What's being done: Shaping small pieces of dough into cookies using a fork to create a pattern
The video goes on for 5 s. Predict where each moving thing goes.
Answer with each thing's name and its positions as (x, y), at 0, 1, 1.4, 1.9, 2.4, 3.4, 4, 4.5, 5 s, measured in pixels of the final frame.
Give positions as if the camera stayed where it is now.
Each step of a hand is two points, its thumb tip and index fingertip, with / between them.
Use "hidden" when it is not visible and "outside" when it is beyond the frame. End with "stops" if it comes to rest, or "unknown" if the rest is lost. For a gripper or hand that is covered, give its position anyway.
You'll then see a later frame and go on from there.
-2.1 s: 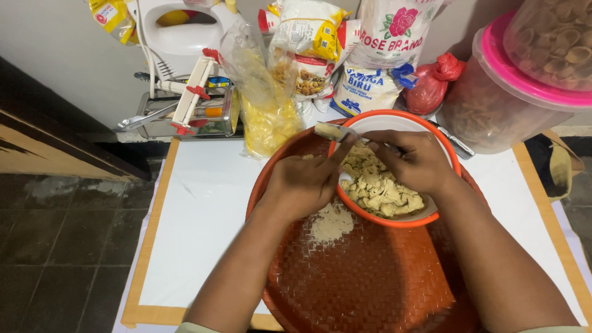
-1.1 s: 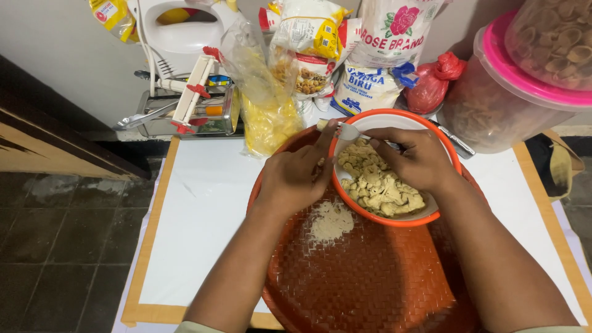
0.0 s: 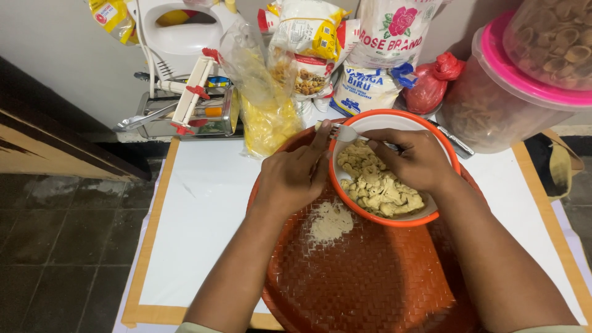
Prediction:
metal fork: (364, 138) (354, 145) (353, 145) (357, 142) (356, 143) (356, 148) (360, 142) (384, 118) (369, 129)
small piece of dough: (322, 127) (316, 138) (308, 138) (309, 134) (306, 132) (299, 134) (303, 134) (302, 133) (308, 138)
left hand: (323, 153)/(329, 125) (316, 141)/(311, 136) (305, 137)/(304, 134) (314, 144)/(299, 124) (301, 133)/(306, 129) (292, 138)/(304, 136) (300, 138)/(307, 134) (304, 137)/(306, 133) (312, 146)/(309, 138)
right hand: (370, 145)/(364, 136) (366, 151)/(359, 141) (368, 150)/(361, 143) (369, 150)/(362, 139) (369, 148)/(363, 138) (368, 153)/(360, 144) (372, 147)/(365, 136) (392, 127)/(389, 117) (378, 137)/(375, 131)

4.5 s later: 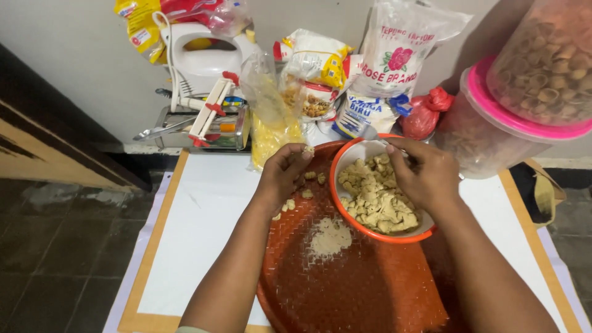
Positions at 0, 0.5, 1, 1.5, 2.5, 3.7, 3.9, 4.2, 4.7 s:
metal fork: (384, 141) (370, 150) (368, 152) (367, 152) (364, 155) (362, 157) (362, 157) (362, 157) hidden
small piece of dough: (308, 151) (314, 155) (323, 165) stops
left hand: (310, 154)/(312, 151) (317, 163)/(314, 156) (323, 173)/(320, 164) stops
right hand: (391, 149)/(388, 140) (378, 157)/(375, 152) (376, 159)/(372, 153) (374, 160)/(372, 152) (373, 162)/(372, 155) (371, 163)/(371, 157) (371, 164)/(370, 157) (372, 163)/(370, 156) (416, 151)/(423, 154)

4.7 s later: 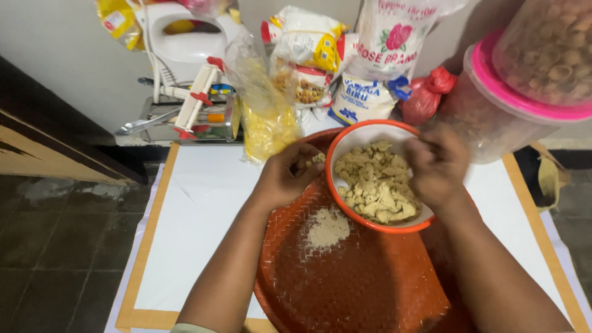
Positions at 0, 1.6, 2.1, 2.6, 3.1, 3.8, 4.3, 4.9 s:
metal fork: hidden hidden (392, 188) (387, 188) (387, 175) (386, 173) (383, 173) (378, 164)
small piece of dough: (318, 159) (315, 151) (280, 228) (280, 235) (281, 237) (281, 237) hidden hidden
left hand: (316, 166)/(316, 156) (319, 158)/(315, 150) (276, 232)/(279, 218) (276, 239)/(280, 227) (297, 235)/(287, 221) (322, 136)/(319, 166) (340, 153)/(321, 179) (344, 159)/(325, 185)
right hand: (414, 138)/(422, 140) (413, 240)/(433, 245) (397, 188)/(389, 177) (393, 187)/(387, 178) (389, 180)/(385, 170) (390, 187)/(383, 176) (388, 191)/(384, 178) (393, 179)/(390, 168)

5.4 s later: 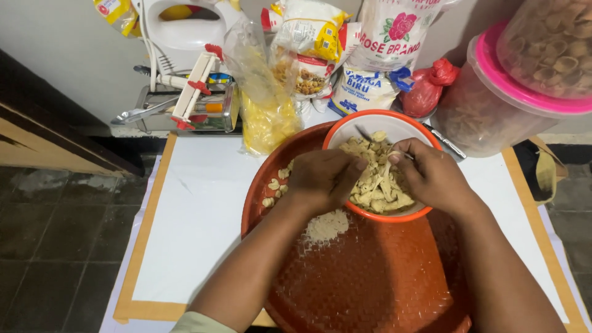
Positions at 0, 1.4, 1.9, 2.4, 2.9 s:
left hand: (363, 161)/(354, 173) (368, 174)/(353, 189) stops
right hand: (396, 162)/(395, 154) (386, 160)/(392, 158) (389, 153)/(396, 154) (384, 155)/(391, 155) (388, 163)/(397, 161)

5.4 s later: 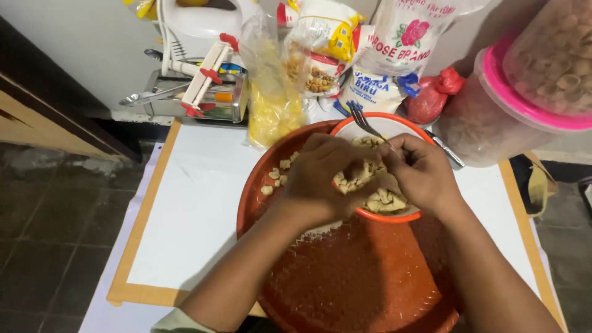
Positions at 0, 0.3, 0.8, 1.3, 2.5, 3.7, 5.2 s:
metal fork: (380, 137) (350, 132) (356, 135) (354, 139) (356, 135) (349, 148) (354, 167)
left hand: (386, 181)/(376, 163) (356, 154)/(356, 131) (350, 155)/(350, 142) (350, 155)/(346, 137) (345, 151)/(346, 145) (352, 157)/(348, 147) (341, 158)/(350, 160)
right hand: (380, 150)/(383, 160) (356, 145)/(349, 141) (364, 149)/(368, 138) (367, 152)/(365, 143) (369, 147)/(368, 140) (360, 154)/(358, 149) (359, 165)/(357, 153)

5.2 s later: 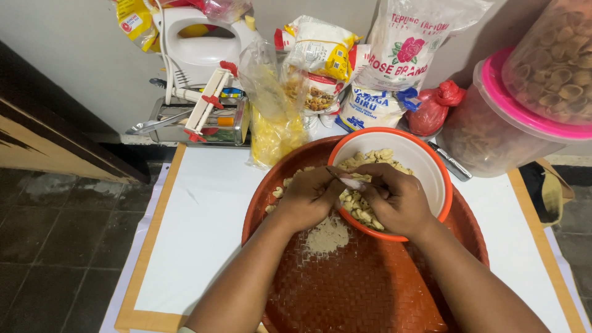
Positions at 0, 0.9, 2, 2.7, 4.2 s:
metal fork: (357, 186) (367, 185) (344, 162) (345, 165) (348, 197)
small piece of dough: hidden hidden (314, 145) (316, 147) (323, 191)
left hand: (344, 177)/(352, 179) (346, 176)/(352, 171) (306, 151)/(315, 133) (307, 155)/(315, 128) (343, 198)/(336, 189)
right hand: (362, 184)/(359, 171) (368, 179)/(365, 184) (360, 176)/(353, 158) (363, 179)/(352, 165) (360, 191)/(347, 195)

